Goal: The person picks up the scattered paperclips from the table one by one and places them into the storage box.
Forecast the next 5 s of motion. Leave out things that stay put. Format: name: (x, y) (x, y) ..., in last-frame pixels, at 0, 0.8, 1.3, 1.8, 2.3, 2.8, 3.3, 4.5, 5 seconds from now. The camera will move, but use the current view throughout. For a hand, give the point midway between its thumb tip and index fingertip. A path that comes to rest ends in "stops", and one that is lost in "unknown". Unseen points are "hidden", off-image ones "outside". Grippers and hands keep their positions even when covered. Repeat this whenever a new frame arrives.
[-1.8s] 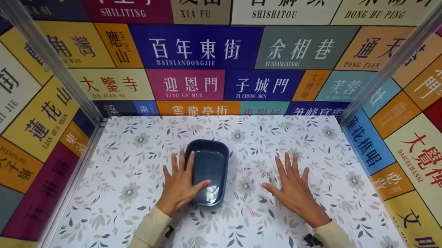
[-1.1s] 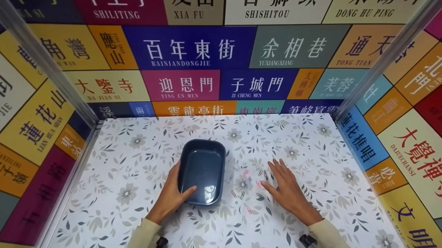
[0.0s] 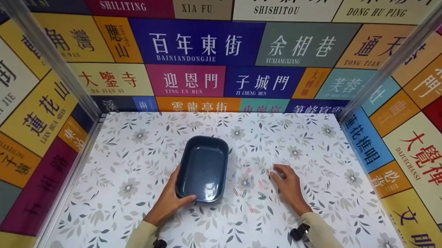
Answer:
dark red paperclip: (267, 172) (267, 172) (268, 171) (266, 171) (267, 172) (268, 171) (262, 166) (223, 171) (209, 179)
right hand: (276, 166) (270, 169) (272, 170) (272, 170) (273, 170) (274, 169) (268, 164) (229, 169) (215, 174)

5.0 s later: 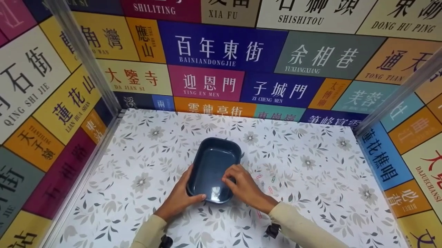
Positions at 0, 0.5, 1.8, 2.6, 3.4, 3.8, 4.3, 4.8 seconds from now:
dark red paperclip: (221, 180) (213, 185) hidden hidden hidden hidden hidden hidden
right hand: (227, 176) (219, 182) (204, 189) (207, 185) (229, 175) (240, 177) (249, 177) (256, 177)

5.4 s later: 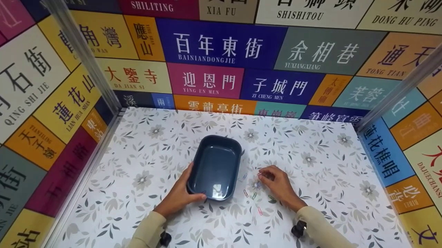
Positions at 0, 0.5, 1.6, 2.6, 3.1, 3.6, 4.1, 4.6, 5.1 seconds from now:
right hand: (263, 171) (270, 168) (280, 170) (280, 173) (279, 172) (279, 172) (281, 170) (281, 165) (279, 164)

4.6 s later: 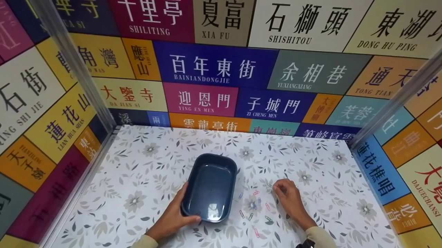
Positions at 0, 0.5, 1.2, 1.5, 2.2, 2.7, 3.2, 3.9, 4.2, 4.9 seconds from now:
green paperclip: (270, 187) (268, 186) (257, 186) (253, 186) (239, 183) (231, 180) (221, 183) (212, 179) (207, 181) (199, 185)
right hand: (277, 183) (274, 183) (263, 184) (258, 183) (246, 181) (238, 177) (228, 179) (218, 175) (215, 177) (204, 181)

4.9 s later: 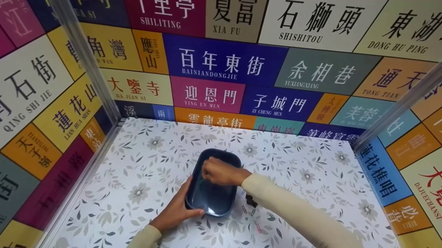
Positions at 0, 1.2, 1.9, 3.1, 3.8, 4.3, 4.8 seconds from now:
right hand: (208, 175) (202, 184) (200, 185) (222, 174) (241, 178) (255, 185) (261, 190)

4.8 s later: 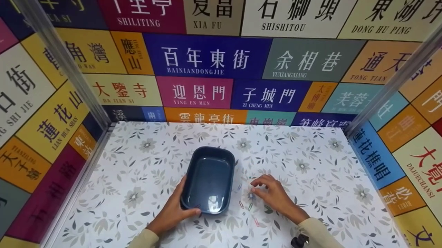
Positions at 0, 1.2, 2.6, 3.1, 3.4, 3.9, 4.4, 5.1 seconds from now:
pink paperclip: hidden (254, 184) (254, 184) (254, 183) (255, 183) (252, 179) (245, 179) (232, 180)
right hand: (256, 184) (259, 182) (260, 179) (260, 181) (260, 180) (258, 178) (251, 176) (239, 178)

